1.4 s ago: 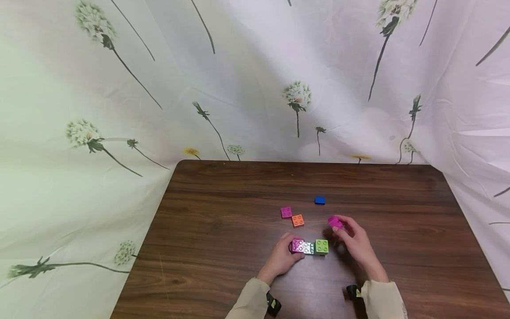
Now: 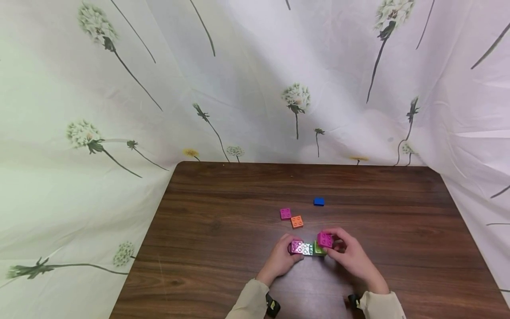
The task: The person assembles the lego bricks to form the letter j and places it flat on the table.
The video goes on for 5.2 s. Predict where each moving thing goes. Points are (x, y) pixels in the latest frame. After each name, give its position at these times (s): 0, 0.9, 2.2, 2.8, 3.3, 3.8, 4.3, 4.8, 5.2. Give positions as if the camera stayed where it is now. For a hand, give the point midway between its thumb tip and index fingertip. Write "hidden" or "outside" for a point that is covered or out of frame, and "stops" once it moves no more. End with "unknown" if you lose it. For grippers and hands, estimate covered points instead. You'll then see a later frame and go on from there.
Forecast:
right hand: (312, 240) (310, 244) (310, 246) (310, 245) (309, 245) (309, 246) (307, 248) (303, 248) (301, 247)

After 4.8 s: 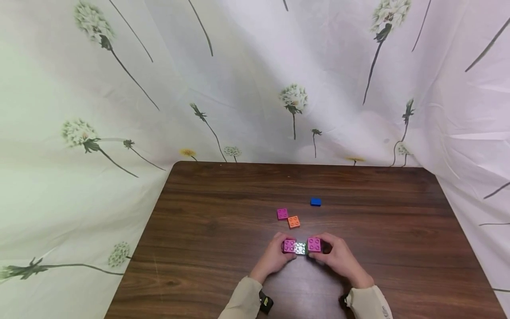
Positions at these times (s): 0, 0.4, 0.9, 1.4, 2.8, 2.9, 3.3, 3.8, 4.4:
left hand: (285, 249) (284, 248) (285, 244) (274, 221) (268, 218) (268, 219) (267, 217) (265, 217) (265, 213)

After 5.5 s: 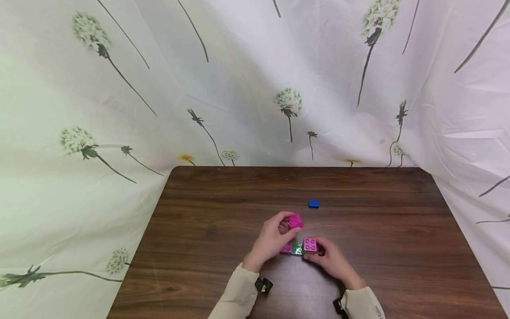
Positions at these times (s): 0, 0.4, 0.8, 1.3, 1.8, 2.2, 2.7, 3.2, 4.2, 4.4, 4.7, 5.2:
magenta square lego brick: (295, 221) (304, 231) (308, 238) stops
left hand: (287, 222) (296, 232) (300, 239) (302, 243) stops

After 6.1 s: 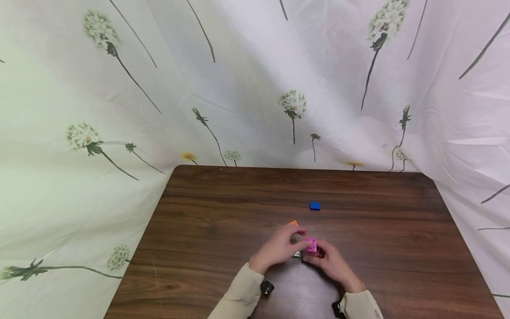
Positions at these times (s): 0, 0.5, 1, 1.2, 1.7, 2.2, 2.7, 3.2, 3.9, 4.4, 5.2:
orange square lego brick: (294, 224) (294, 224) (294, 224) (294, 226) (292, 226) (291, 226) (291, 227) (287, 227) (282, 224) (284, 220) (303, 227)
left hand: (298, 236) (275, 220) (278, 224) (280, 225) (280, 227) (278, 228) (280, 228) (276, 228) (272, 226) (276, 220) (294, 226)

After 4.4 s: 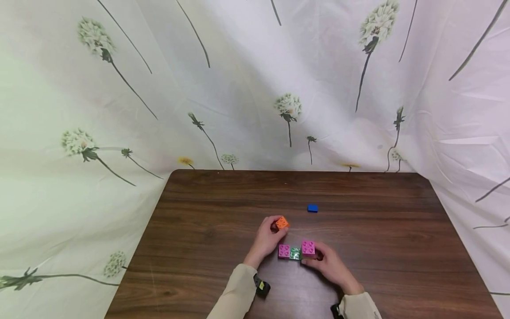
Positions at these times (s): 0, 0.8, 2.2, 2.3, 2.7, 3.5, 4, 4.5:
orange square lego brick: (281, 223) (301, 230) (312, 243) (312, 244) (313, 245) stops
left hand: (274, 223) (292, 229) (305, 245) (306, 246) stops

